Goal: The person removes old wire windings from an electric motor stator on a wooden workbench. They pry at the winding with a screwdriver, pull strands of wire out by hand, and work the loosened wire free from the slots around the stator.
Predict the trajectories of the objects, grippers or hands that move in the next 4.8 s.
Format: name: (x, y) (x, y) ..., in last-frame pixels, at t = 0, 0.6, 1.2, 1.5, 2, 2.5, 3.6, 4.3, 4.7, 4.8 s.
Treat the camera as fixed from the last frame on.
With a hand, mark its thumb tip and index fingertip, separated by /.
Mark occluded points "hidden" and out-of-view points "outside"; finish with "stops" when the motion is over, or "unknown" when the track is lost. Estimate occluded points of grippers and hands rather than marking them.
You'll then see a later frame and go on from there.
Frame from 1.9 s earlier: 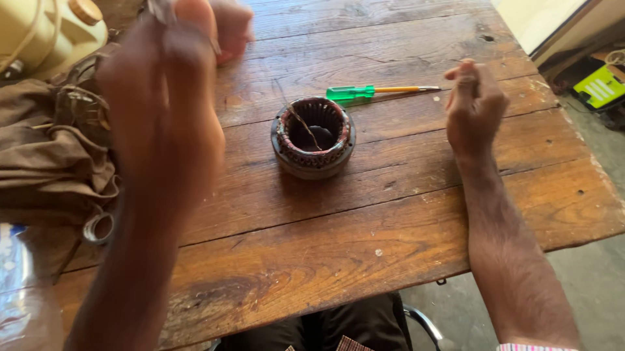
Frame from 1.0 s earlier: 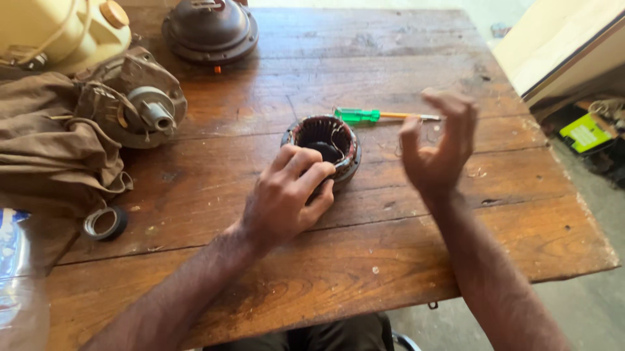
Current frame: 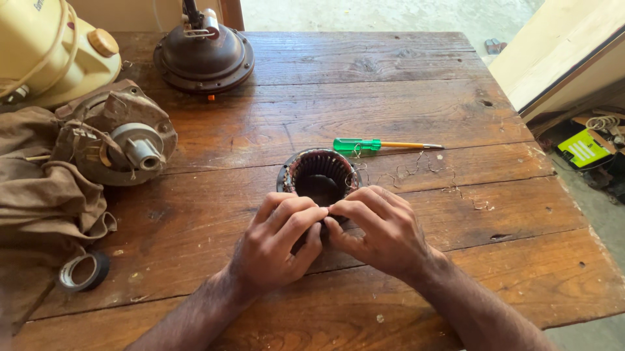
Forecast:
right hand: (328, 223)/(336, 212) (327, 226)/(335, 219) (342, 223)/(338, 215) (331, 223)/(338, 213) (328, 226)/(335, 221) (329, 228)/(334, 217) (331, 224)/(337, 219) (326, 223)/(335, 215) (330, 226)/(333, 216) (330, 227)/(333, 215)

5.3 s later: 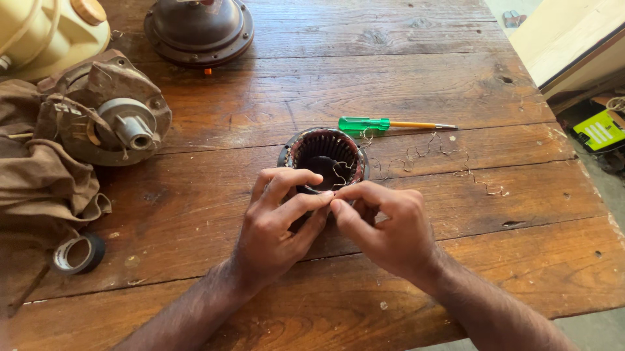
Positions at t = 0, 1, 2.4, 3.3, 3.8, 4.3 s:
thin crinkled wire strand: (405, 160) (405, 159) (407, 161) (376, 181) (347, 283) (361, 252)
left hand: (328, 208)/(327, 195) (330, 203)/(329, 190) (333, 205)/(329, 194) (337, 214)/(328, 194) (368, 266)/(351, 230) (375, 323)/(344, 296)
right hand: (339, 203)/(336, 197) (338, 205)/(341, 193) (341, 205)/(342, 190) (344, 271)/(323, 269) outside (368, 284)/(339, 268)

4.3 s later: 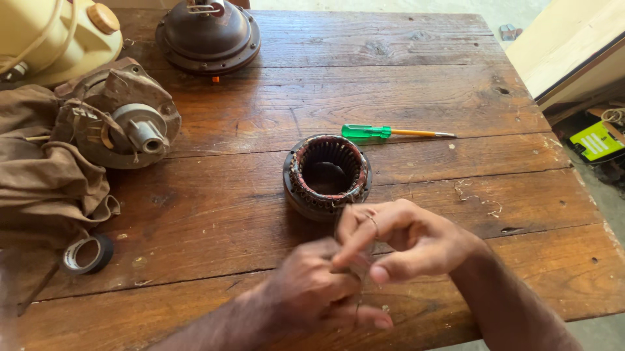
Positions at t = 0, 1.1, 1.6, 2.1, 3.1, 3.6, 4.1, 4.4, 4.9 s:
thin crinkled wire strand: (363, 255) (380, 260) (309, 254) (323, 277) (374, 234) (369, 264) (385, 256) (398, 245) (399, 251)
left hand: (377, 326)/(346, 299) (367, 335)/(356, 336) outside/(346, 345) (386, 303)/(393, 292) outside unknown
right hand: (371, 286)/(342, 271) outside outside/(344, 350) outside/(445, 343) (392, 340)/(354, 320) outside/(361, 347) (380, 335)/(373, 325) (354, 263)/(357, 261) (350, 275)/(333, 261)

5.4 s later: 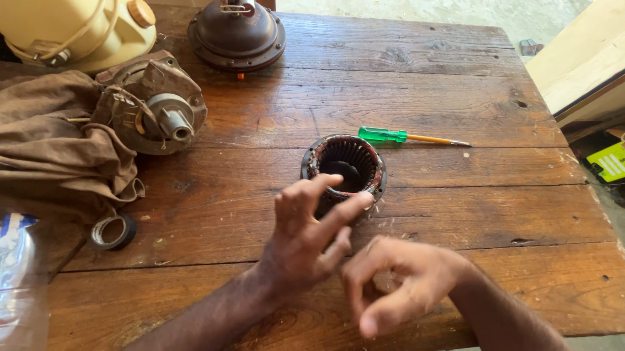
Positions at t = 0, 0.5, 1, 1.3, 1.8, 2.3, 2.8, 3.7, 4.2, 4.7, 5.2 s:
thin crinkled wire strand: (391, 273) (381, 283) (391, 276) (388, 272) (387, 260) (379, 260) (365, 256) (344, 284) (359, 271) stops
left hand: (348, 231)/(358, 203) (359, 250)/(369, 224) (367, 250)/(385, 218) (361, 252)/(378, 226) (355, 249)/(363, 242) (375, 294)/(381, 287) (340, 216)/(349, 188) (345, 214)/(345, 191) (354, 219)/(348, 191) (355, 220)/(349, 189) (354, 214)/(354, 187)
right hand: (367, 325)/(368, 320) (364, 345)/(353, 336) (365, 324)/(356, 312) (365, 325)/(353, 314) (364, 248)/(361, 235) (347, 231)/(348, 213) (347, 230)/(353, 228) (348, 265)/(352, 253) (367, 233)/(372, 224) (353, 218)/(360, 209) (354, 215)/(352, 200)

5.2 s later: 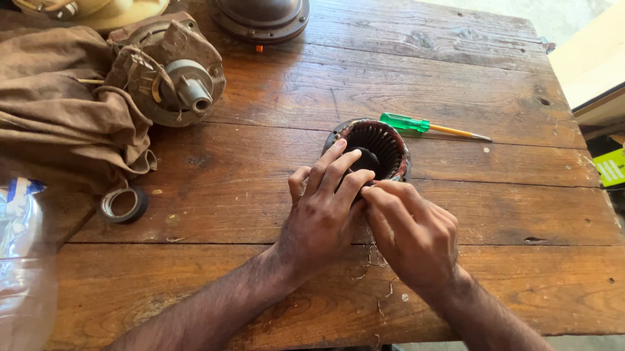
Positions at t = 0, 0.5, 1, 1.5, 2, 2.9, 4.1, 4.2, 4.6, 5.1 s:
left hand: (367, 201)/(369, 173) (364, 203)/(370, 172) (358, 199)/(370, 170) (362, 200)/(370, 172) (369, 204)/(366, 187) (365, 205)/(366, 183) (366, 210)/(371, 183) (368, 211)/(371, 183) (373, 228)/(370, 188) (370, 231)/(364, 194)
right hand: (369, 202)/(369, 186) (364, 205)/(366, 187) (363, 200)/(368, 188) (366, 198)/(370, 187) (370, 208)/(374, 198) (386, 199)/(388, 185) (403, 199)/(401, 185) (400, 201)/(400, 184) (404, 217)/(398, 187) (417, 235)/(405, 172)

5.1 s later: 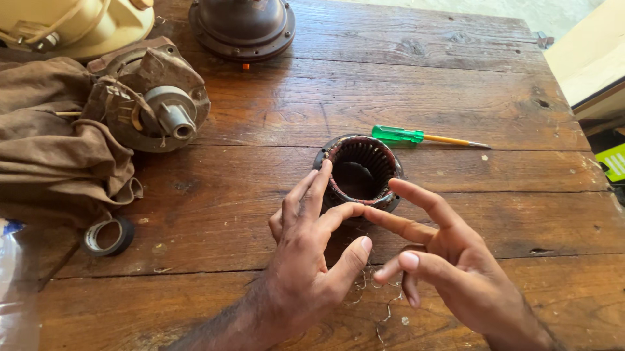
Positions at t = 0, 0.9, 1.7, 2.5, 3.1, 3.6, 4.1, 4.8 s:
left hand: (364, 248)/(357, 208) (379, 268)/(358, 207) (376, 267)/(365, 206) (367, 241)/(359, 201) (356, 216)/(358, 196) (361, 229)/(360, 202) (355, 223)/(358, 197) (363, 208)/(355, 192)
right hand: (412, 251)/(398, 184) (417, 201)/(434, 177) (408, 201)/(427, 179) (403, 207)/(421, 183) (398, 203)/(417, 180) (395, 208)/(414, 186) stops

